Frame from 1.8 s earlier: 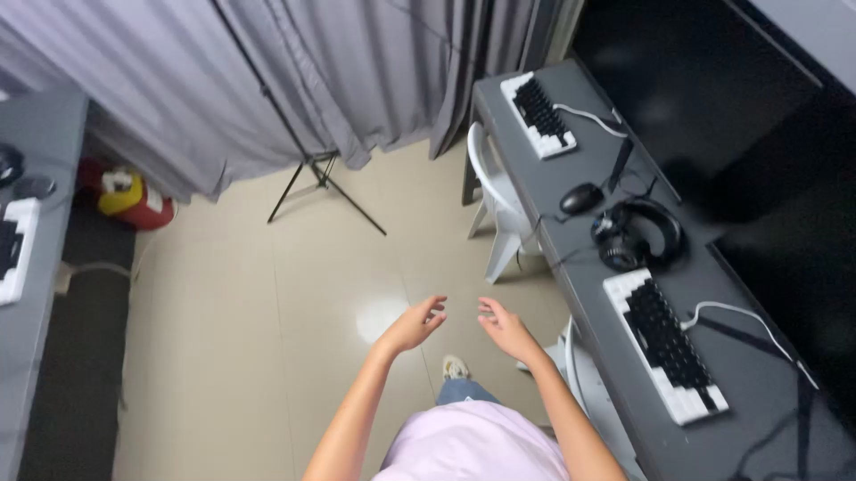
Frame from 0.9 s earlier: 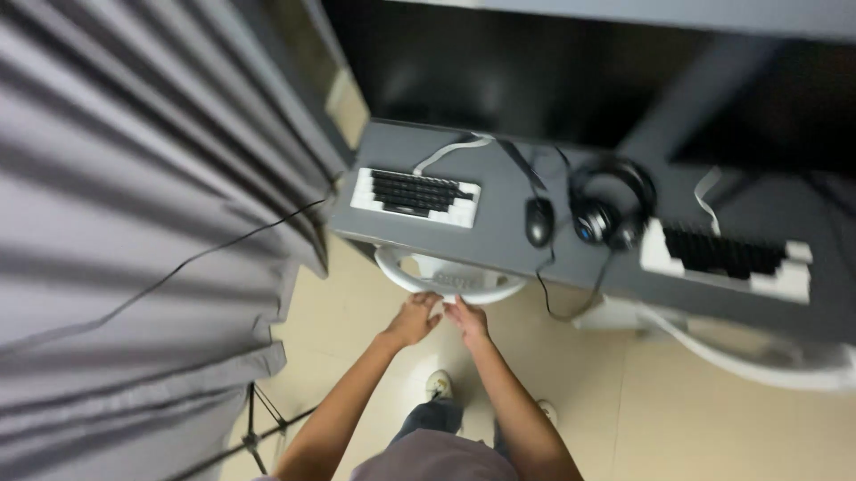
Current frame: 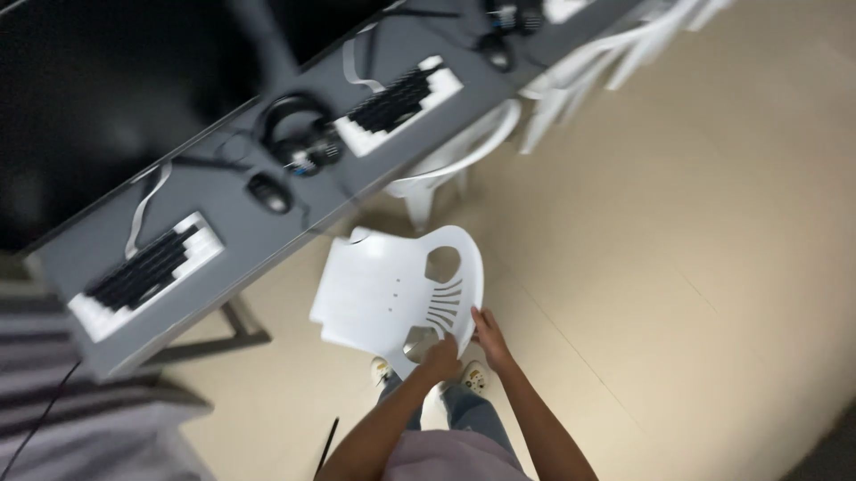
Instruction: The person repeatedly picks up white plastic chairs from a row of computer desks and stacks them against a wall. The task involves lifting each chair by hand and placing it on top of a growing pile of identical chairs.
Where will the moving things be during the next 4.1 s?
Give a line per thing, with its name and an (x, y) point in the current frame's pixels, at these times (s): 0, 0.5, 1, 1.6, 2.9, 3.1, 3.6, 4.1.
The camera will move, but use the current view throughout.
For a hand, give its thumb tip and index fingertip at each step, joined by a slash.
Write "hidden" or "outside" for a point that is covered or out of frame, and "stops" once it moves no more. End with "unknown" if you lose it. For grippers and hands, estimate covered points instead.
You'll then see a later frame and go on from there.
white plastic chair: (399, 294) (511, 329) (696, 461) outside outside outside outside outside
left hand: (459, 361)/(445, 335) (519, 326)/(502, 319) (546, 305)/(544, 307) (600, 326)/(598, 308) (717, 336)/(727, 328) (739, 315)/(751, 310) (801, 268)/(804, 268) outside
right hand: (474, 308)/(468, 313) (488, 361)/(503, 331) (582, 380)/(586, 349) (739, 450)/(767, 444) outside outside outside outside

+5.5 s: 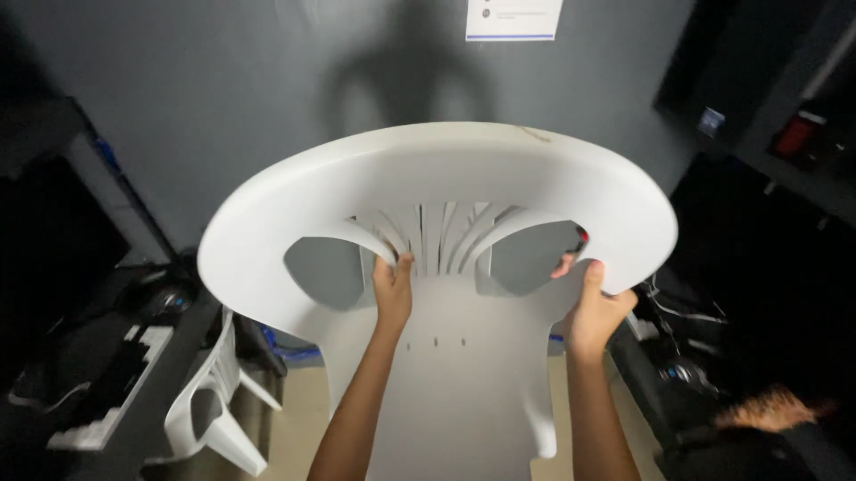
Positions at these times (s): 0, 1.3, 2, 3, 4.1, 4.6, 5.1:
left hand: (407, 251)/(405, 251) (413, 271)/(406, 265) (394, 393)/(399, 389) unknown
right hand: (596, 257)/(574, 253) (508, 252)/(515, 251) (423, 390)/(416, 369) outside unknown

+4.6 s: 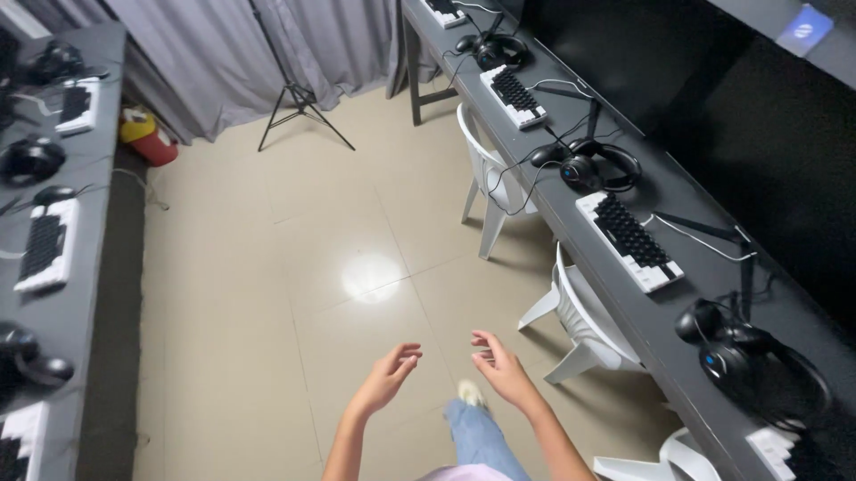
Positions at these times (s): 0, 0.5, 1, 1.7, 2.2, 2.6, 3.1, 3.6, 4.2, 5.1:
white plastic chair: (496, 176) (496, 176) (496, 176) (525, 228) (534, 237) (521, 240) (472, 246) (438, 182) (425, 259) (502, 414)
left hand: (414, 358)/(417, 346) (429, 266)/(432, 263) (458, 202)/(461, 202) (478, 244)/(492, 242) (471, 279)/(486, 286) (505, 288)/(510, 291) (491, 267)/(492, 276) (477, 215)/(489, 238) (476, 358)/(482, 382) outside
right hand: (474, 357)/(475, 333) (470, 284)/(468, 277) (481, 234)/(479, 243) (506, 291)/(500, 292) (498, 299)/(497, 301) (466, 260)/(484, 288) (447, 286)/(452, 301) (410, 263)/(409, 267) (362, 270)/(366, 271) outside

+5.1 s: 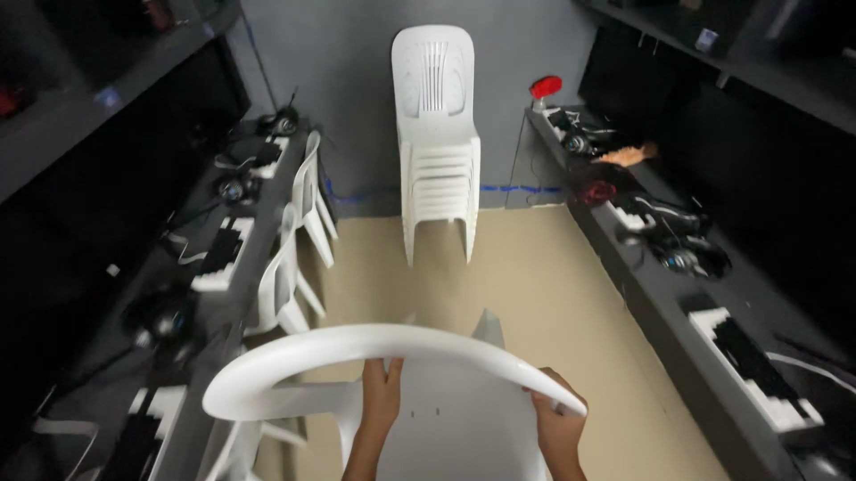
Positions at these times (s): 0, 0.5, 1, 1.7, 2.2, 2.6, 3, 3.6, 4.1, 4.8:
white plastic chair: (428, 398) (449, 257) (443, 122) (435, 84) (437, 61) (446, 117) (448, 128) (459, 139) (459, 139) hidden
left hand: (398, 355)/(394, 356) (416, 231)/(409, 229) (415, 113)/(408, 107) (422, 57)/(400, 58) (421, 19)/(404, 25) (434, 86)/(416, 95) (432, 118)/(422, 119) (432, 153)/(430, 154) (403, 206)/(394, 204) (461, 400)/(446, 416)
right hand: (535, 386)/(539, 371) (526, 239)/(526, 237) (516, 100)/(513, 96) (498, 41)/(492, 47) outside/(487, 10) (492, 71)/(487, 83) (493, 96)/(496, 100) (459, 168)/(461, 150) (407, 190)/(392, 175) (419, 369)/(396, 385)

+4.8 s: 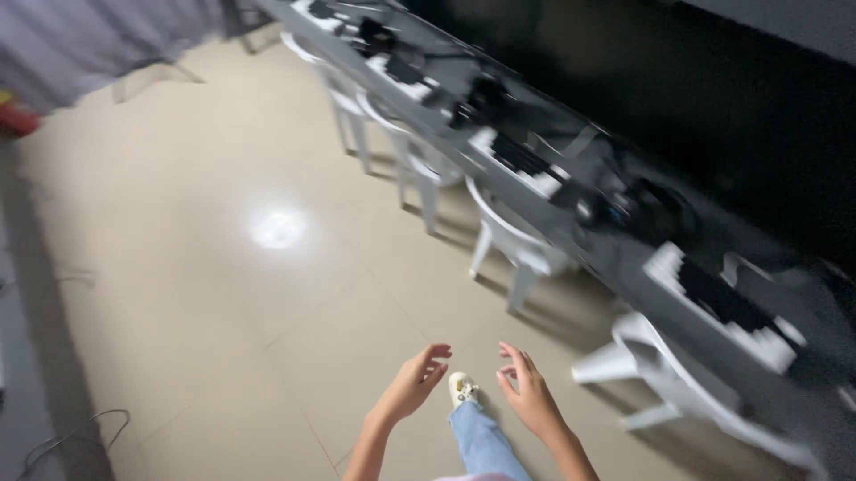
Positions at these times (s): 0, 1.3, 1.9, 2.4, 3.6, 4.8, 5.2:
white plastic chair: (334, 87) (334, 87) (390, 108) (422, 144) (408, 131) (378, 190) (354, 125)
left hand: (444, 364)/(447, 348) (382, 218)/(384, 217) (373, 169)/(378, 172) (402, 168)/(407, 170) (382, 236)/(410, 236) (398, 234)/(398, 243) (376, 208)/(394, 228)
right hand: (499, 374)/(501, 342) (408, 208)/(399, 189) (408, 188)/(408, 172) (430, 209)/(433, 213) (385, 222)/(403, 206) (377, 261)/(383, 281) (363, 251)/(366, 268)

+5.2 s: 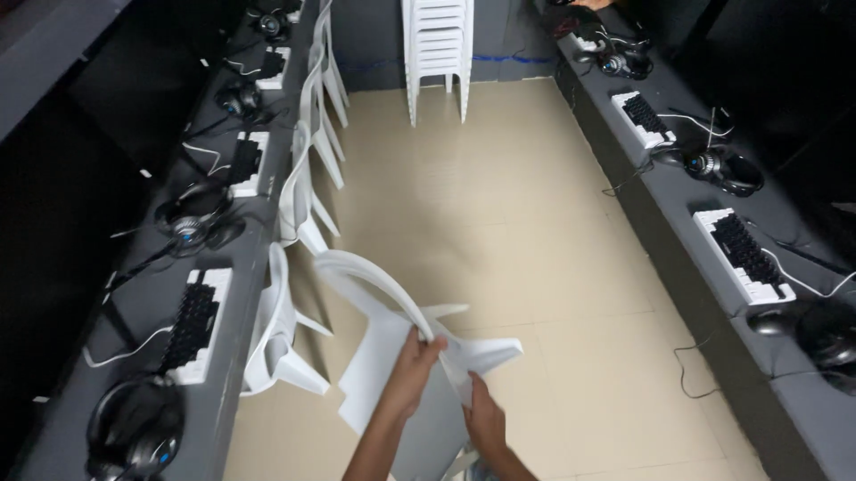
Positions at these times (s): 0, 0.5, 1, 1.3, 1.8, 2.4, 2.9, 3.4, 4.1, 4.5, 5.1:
white plastic chair: (415, 374) (453, 341) (465, 293) (466, 256) (492, 152) (482, 69) outside outside outside outside (467, 6)
left hand: (442, 342)/(436, 323) (398, 312)/(378, 286) (412, 330)/(417, 323) (423, 300)/(423, 303) unknown
right hand: (464, 404)/(473, 373) (484, 330)/(478, 311) (503, 277)/(502, 254) (507, 232)/(505, 212) (553, 139)/(550, 138) (556, 8)/(548, 20) outside outside outside outside outside

